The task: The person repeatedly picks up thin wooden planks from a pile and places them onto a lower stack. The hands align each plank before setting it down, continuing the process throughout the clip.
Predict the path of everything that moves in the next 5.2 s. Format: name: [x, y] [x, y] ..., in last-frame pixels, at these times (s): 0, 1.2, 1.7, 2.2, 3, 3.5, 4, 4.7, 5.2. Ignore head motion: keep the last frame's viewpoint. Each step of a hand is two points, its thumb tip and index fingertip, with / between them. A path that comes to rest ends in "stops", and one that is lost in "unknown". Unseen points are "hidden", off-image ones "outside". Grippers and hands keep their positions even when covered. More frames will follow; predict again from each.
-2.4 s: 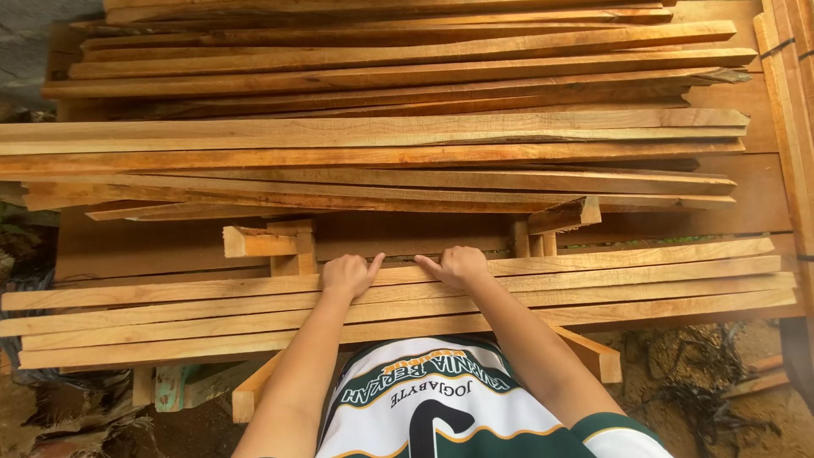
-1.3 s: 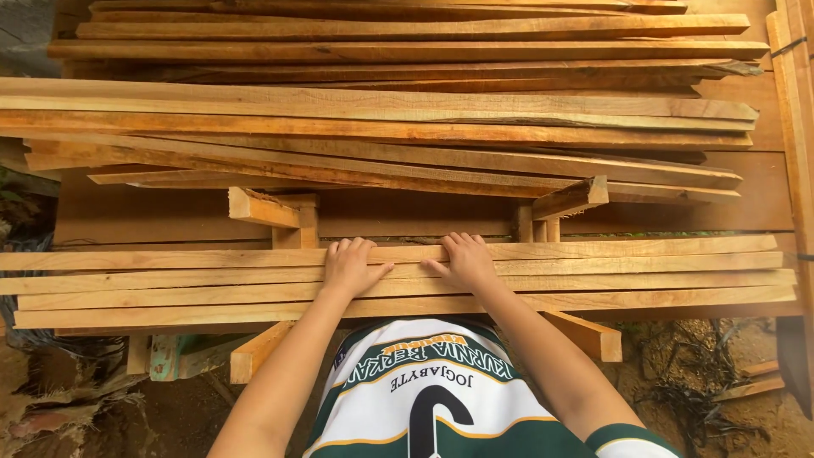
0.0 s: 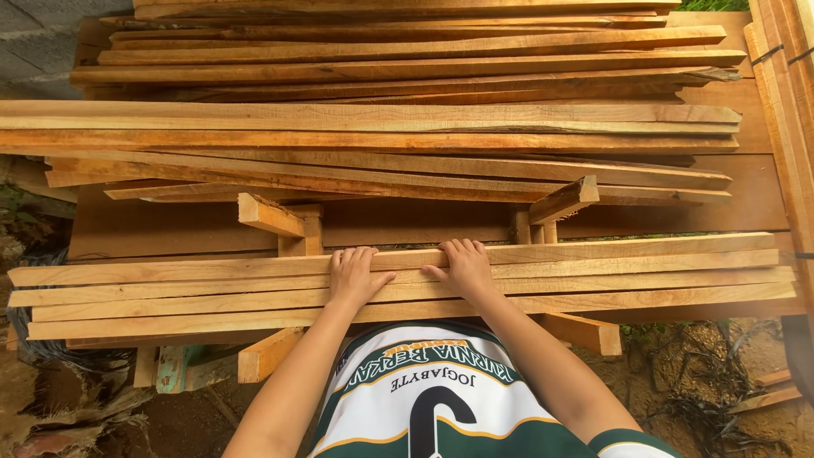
long pale wooden plank: [407, 260] [407, 263] [405, 312] stops
left hand: [392, 275]/[375, 252] [393, 276]/[380, 258] [398, 325]/[383, 307] [385, 324]/[382, 302] [373, 325]/[372, 302] [374, 325]/[372, 304] [382, 326]/[370, 306] [379, 326]/[378, 304] [379, 329]/[378, 308]
right hand: [426, 268]/[441, 250] [429, 274]/[437, 254] [435, 319]/[442, 298] [442, 319]/[444, 297] [439, 323]/[439, 299] [440, 322]/[440, 300] [428, 329]/[442, 301] [437, 325]/[434, 301] [436, 326]/[434, 305]

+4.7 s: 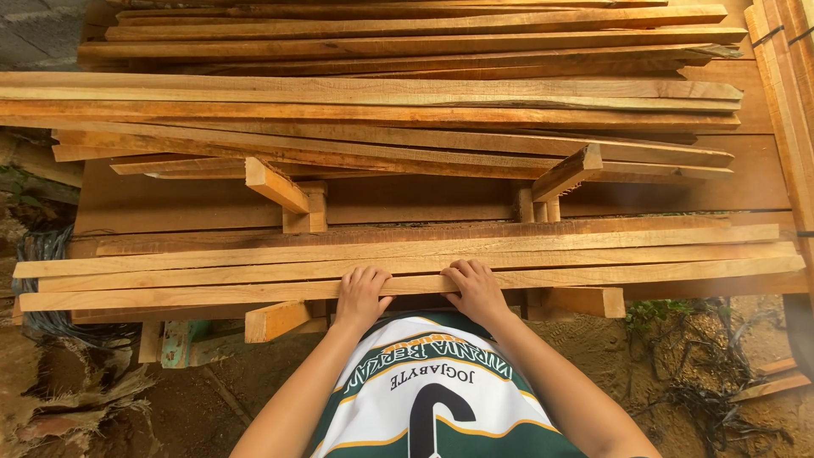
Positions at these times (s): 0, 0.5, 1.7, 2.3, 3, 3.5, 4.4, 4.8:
rough dark brown wooden plank: [412, 233] [412, 233] [420, 236] [425, 235] [425, 252] [422, 255] [420, 270] [418, 275]
left hand: [389, 299]/[389, 277] [389, 302]/[389, 280] [401, 237]/[385, 233] [399, 243]/[386, 228] [395, 260]/[391, 242] [392, 263]/[390, 244] [400, 282]/[390, 259] [401, 282]/[390, 259]
right hand: [448, 298]/[444, 274] [447, 298]/[445, 277] [446, 231]/[466, 234] [454, 237]/[470, 222] [459, 258]/[465, 238] [457, 261]/[460, 240] [430, 242]/[443, 243] [423, 237]/[437, 246]

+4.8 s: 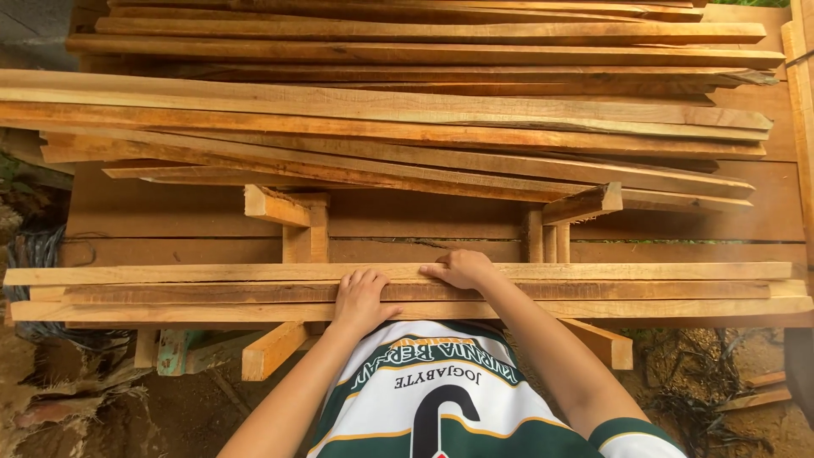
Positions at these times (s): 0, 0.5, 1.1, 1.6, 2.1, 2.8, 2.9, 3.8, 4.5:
slightly curved orange wooden plank: [427, 31] [427, 31] [427, 31] [427, 31] [422, 20] [423, 35] [425, 41] [417, 232] [417, 247]
left hand: [400, 310]/[388, 285] [419, 250]/[408, 236] [369, 136]/[362, 118] [369, 69]/[356, 63] [372, 18]/outside [360, 26]/[358, 5] [361, 31]/outside [383, 241]/[380, 228] [387, 244]/[382, 238]
right hand: [423, 268]/[438, 273] [435, 247]/[437, 231] [458, 131]/[464, 109] [460, 67]/[473, 44] [445, 27]/outside [472, 33]/[482, 7] [480, 34]/[489, 9] [445, 240]/[454, 226] [437, 243]/[446, 239]

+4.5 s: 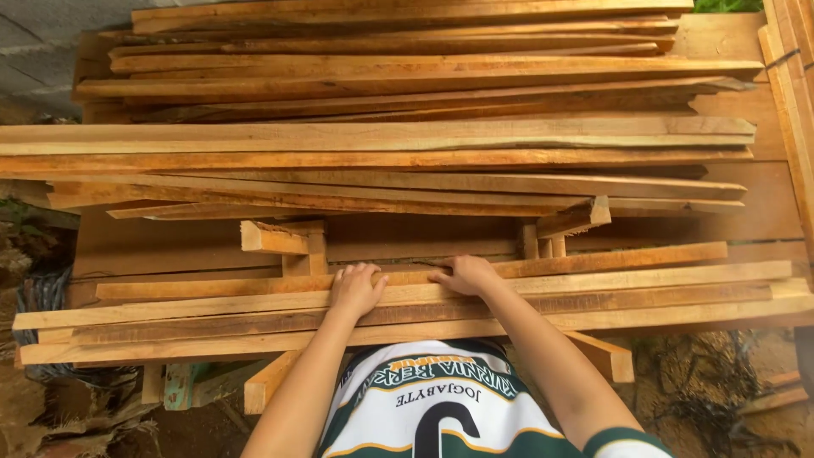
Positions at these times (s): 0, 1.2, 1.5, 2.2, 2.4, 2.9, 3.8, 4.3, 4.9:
straight orange-brown wooden plank: [420, 84] [420, 84] [420, 84] [420, 84] [420, 84] [420, 84] [413, 79] [412, 101] [418, 243]
left hand: [383, 278]/[378, 271] [392, 279]/[383, 266] [398, 277]/[387, 260] [393, 275]/[392, 268] [396, 274]/[387, 273] [401, 270]/[385, 277] [368, 82]/[330, 51] [357, 101]/[353, 73] [361, 263]/[357, 235]
right hand: [432, 276]/[442, 269] [434, 274]/[451, 265] [437, 271]/[453, 263] [429, 270]/[435, 264] [422, 278]/[440, 270] [421, 280]/[446, 277] [429, 68]/[447, 47] [445, 87]/[457, 61] [468, 250]/[474, 224]

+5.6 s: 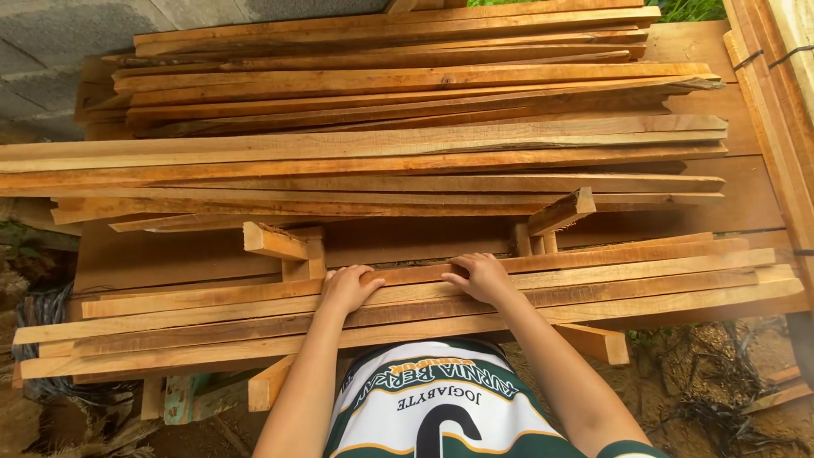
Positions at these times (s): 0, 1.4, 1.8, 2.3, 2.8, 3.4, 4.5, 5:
left hand: [380, 282]/[372, 273] [387, 288]/[376, 275] [390, 291]/[379, 274] [390, 290]/[381, 272] [393, 284]/[381, 269] [397, 287]/[381, 272] [398, 283]/[387, 266] [397, 281]/[387, 263]
right hand: [446, 277]/[452, 264] [438, 277]/[443, 264] [437, 281]/[445, 263] [428, 278]/[433, 260] [416, 264]/[440, 269] [405, 269]/[449, 267] [413, 257]/[444, 266] [417, 256]/[440, 259]

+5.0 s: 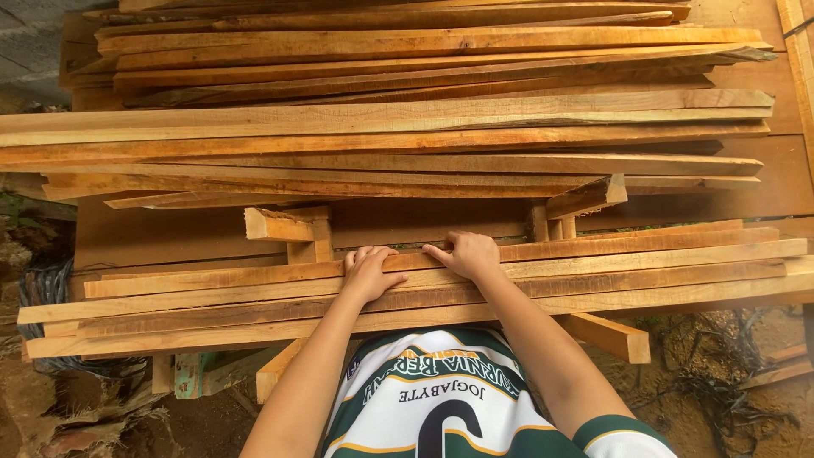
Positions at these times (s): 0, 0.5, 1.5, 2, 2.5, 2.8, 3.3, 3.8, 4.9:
rough dark brown wooden plank: [429, 296] [426, 297] [425, 314] [434, 310] stops
pale yellowish plank with bark edge: [392, 126] [392, 126] [392, 126] [392, 126] [391, 118] [396, 123] [402, 132] [421, 220] [423, 300]
left hand: [406, 275]/[396, 255] [408, 275]/[398, 255] [404, 337]/[399, 314] [400, 173]/[384, 158] [359, 149]/[341, 120] [362, 152]/[347, 120] [343, 152]/[337, 131] [383, 241]/[375, 206] [402, 311]/[392, 297]
right hand: [429, 251]/[452, 253] [445, 308]/[450, 285] [449, 331]/[453, 310] [447, 162]/[461, 136] [448, 139]/[471, 114] [450, 142]/[465, 114] [468, 147]/[485, 121] [502, 232]/[510, 200] [469, 309]/[482, 293]

